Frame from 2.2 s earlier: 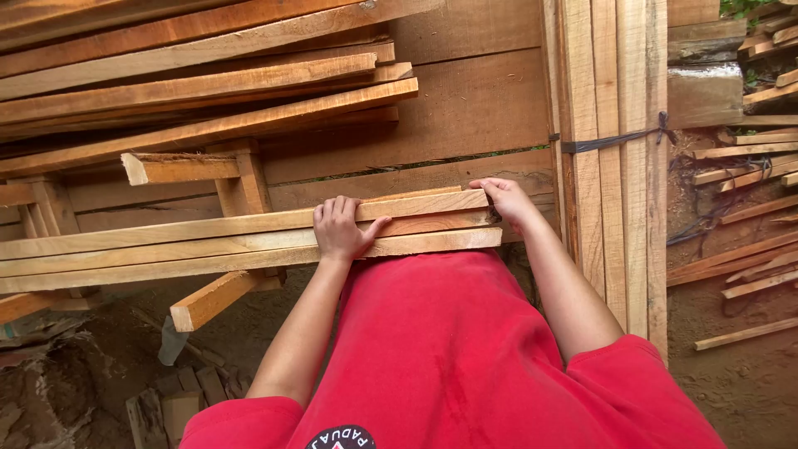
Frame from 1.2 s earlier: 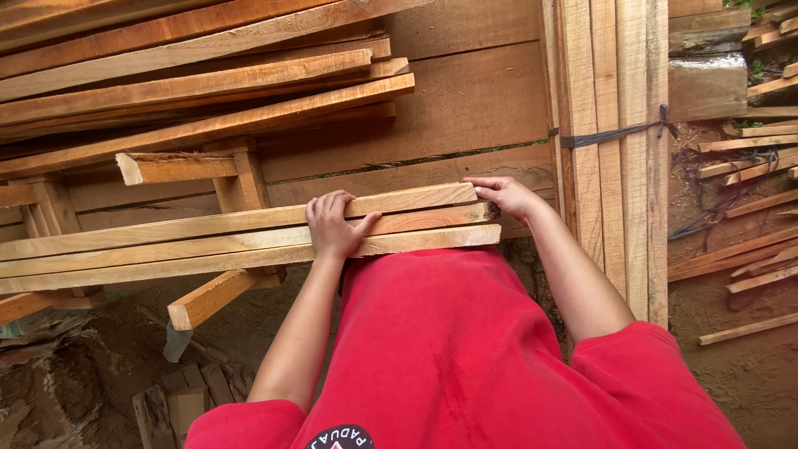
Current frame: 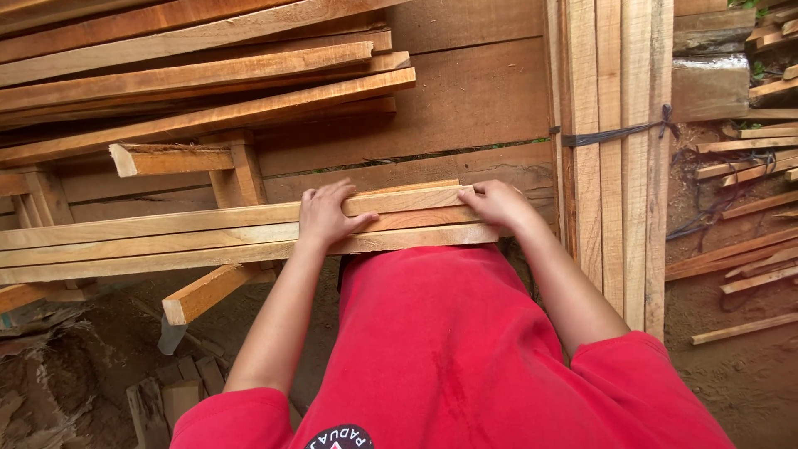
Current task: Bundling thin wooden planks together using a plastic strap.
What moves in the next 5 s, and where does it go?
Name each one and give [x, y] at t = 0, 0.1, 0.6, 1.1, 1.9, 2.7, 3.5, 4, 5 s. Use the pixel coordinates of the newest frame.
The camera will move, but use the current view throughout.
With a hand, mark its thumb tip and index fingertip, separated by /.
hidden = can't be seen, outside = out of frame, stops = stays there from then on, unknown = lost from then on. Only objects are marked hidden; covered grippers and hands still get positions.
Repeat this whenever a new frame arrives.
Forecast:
right hand: [459, 199]/[469, 197] [460, 200]/[473, 193] [451, 207]/[469, 187] [455, 194]/[467, 178] [514, 206]/[464, 197] [495, 194]/[477, 187] [500, 203]/[503, 196] [503, 195]/[502, 190] [484, 157]/[470, 173]

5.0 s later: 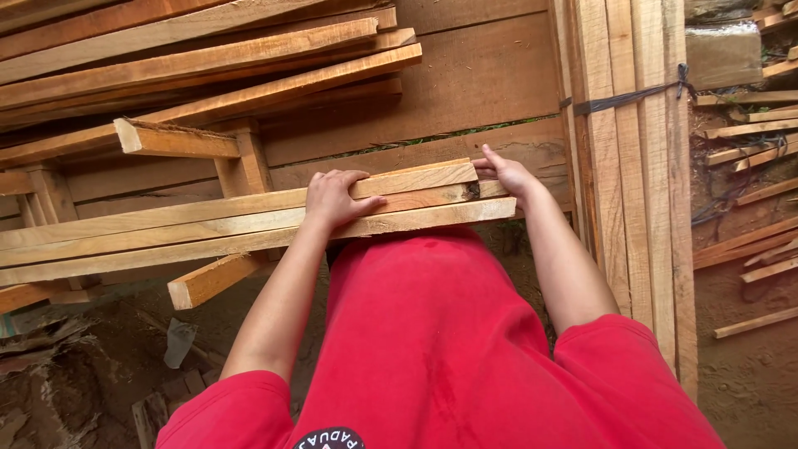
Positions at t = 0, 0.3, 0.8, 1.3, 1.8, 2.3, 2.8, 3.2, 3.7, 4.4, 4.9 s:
right hand: [488, 144]/[474, 163] [474, 142]/[459, 162] [489, 184]/[486, 188] [477, 194]/[470, 189] [459, 194]/[453, 181] [485, 197]/[477, 194] [483, 191]/[487, 187] [465, 189]/[469, 188] [450, 196]/[465, 197] [450, 193]/[480, 144] [452, 193]/[475, 147]

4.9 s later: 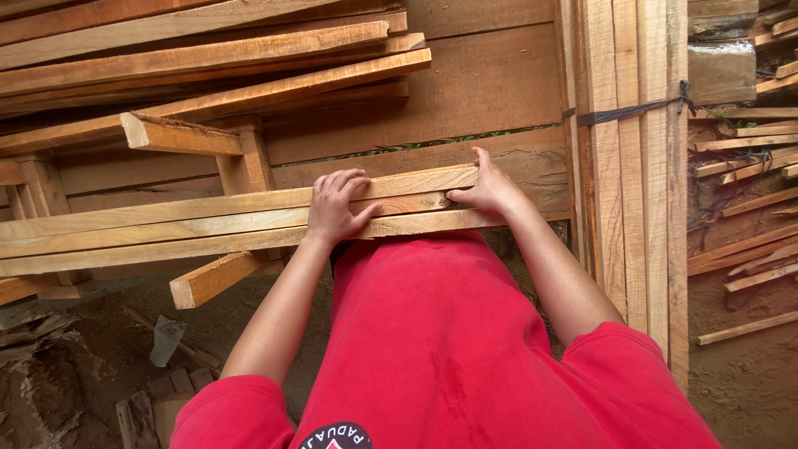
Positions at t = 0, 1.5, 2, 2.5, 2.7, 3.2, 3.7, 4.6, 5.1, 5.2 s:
left hand: [378, 205]/[370, 181] [376, 217]/[374, 179] [376, 216]/[371, 178] [380, 216]/[372, 176] [380, 215]/[370, 177] [379, 202]/[371, 178] [380, 198]/[370, 176] [380, 189]/[368, 177] [373, 181]/[356, 176] [368, 177]/[350, 178]
right hand: [451, 198]/[475, 152] [456, 208]/[434, 188] [449, 202]/[440, 192] [454, 202]/[445, 193] [464, 200]/[459, 191] [480, 194]/[484, 183] [473, 196]/[478, 189] [472, 196]/[475, 189] [488, 177]/[486, 179] [499, 150]/[489, 159]

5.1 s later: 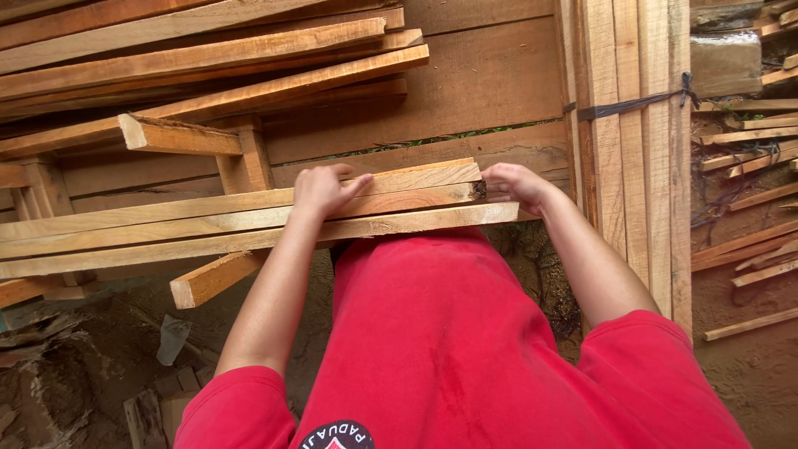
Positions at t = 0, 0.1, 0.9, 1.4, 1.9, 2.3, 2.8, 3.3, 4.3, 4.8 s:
bunch of thin wooden planks: [257, 221] [259, 219] [253, 215] [257, 218] [250, 214] [236, 214] stops
left hand: [366, 179]/[350, 174] [360, 175]/[344, 177] [355, 170]/[342, 172] [351, 170]/[339, 173] [351, 176]/[339, 169] [344, 182]/[334, 167] [348, 193]/[336, 170] stops
right hand: [483, 172]/[482, 174] [492, 145]/[484, 154] [505, 176]/[493, 177] [507, 185]/[479, 195] [487, 189]/[468, 200] [435, 202]/[431, 208] [397, 206]/[406, 214] [449, 197]/[454, 204] [524, 190]/[538, 195] [470, 198]/[486, 197]

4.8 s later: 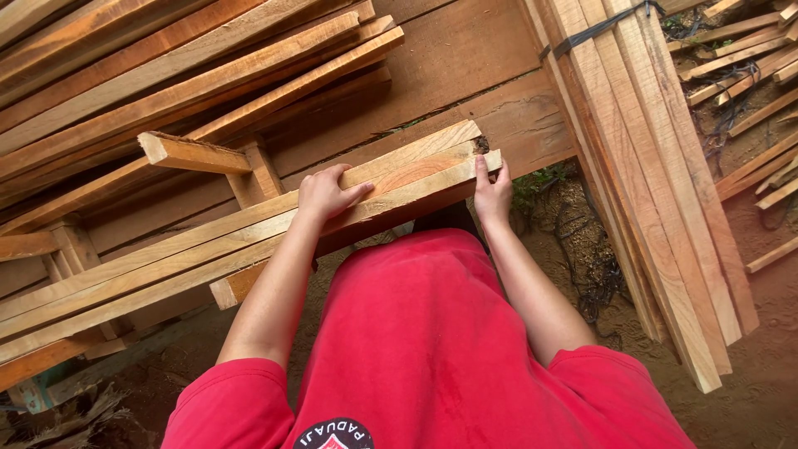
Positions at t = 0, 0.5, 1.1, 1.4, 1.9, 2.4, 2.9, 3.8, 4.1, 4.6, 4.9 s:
right hand: [474, 157]/[489, 155] [451, 167]/[477, 149] [487, 148]/[492, 143] [493, 143]/[490, 139] [470, 116]/[459, 120] [471, 116]/[460, 119] [479, 104]/[458, 112] [453, 189]/[450, 166] [473, 186]/[464, 162] [499, 177]/[493, 156] [500, 179]/[496, 155]

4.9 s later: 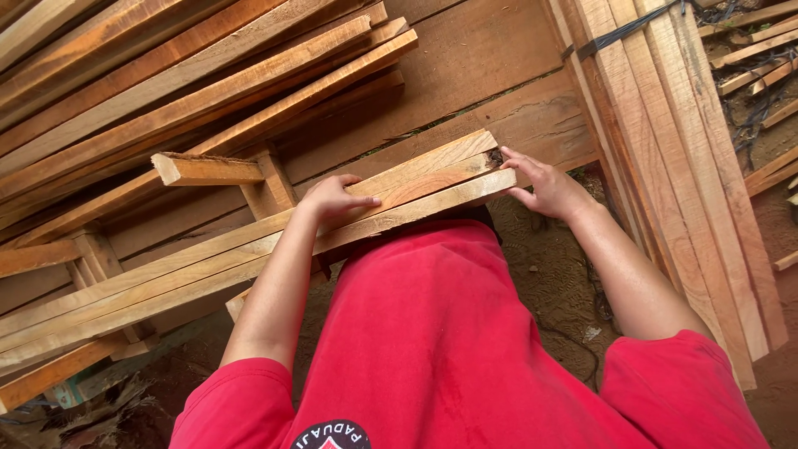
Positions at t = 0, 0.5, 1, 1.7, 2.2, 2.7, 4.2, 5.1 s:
bunch of thin wooden planks: [274, 248] [276, 249] [276, 249] [272, 242] [272, 240] [220, 267] [187, 281] [169, 291]
left hand: [377, 204]/[360, 185] [377, 204]/[361, 184] [378, 203]/[354, 181] [366, 184]/[353, 181] [367, 184]/[357, 181] [239, 222]/[228, 206] [197, 278]/[170, 254] [190, 308]/[162, 266]
right hand: [510, 194]/[506, 168] [494, 107]/[478, 115] [448, 135]/[461, 113] [397, 176]/[410, 154] [392, 175]/[397, 154] [287, 231]/[300, 207] [155, 268]/[211, 253] [154, 301]/[184, 269]

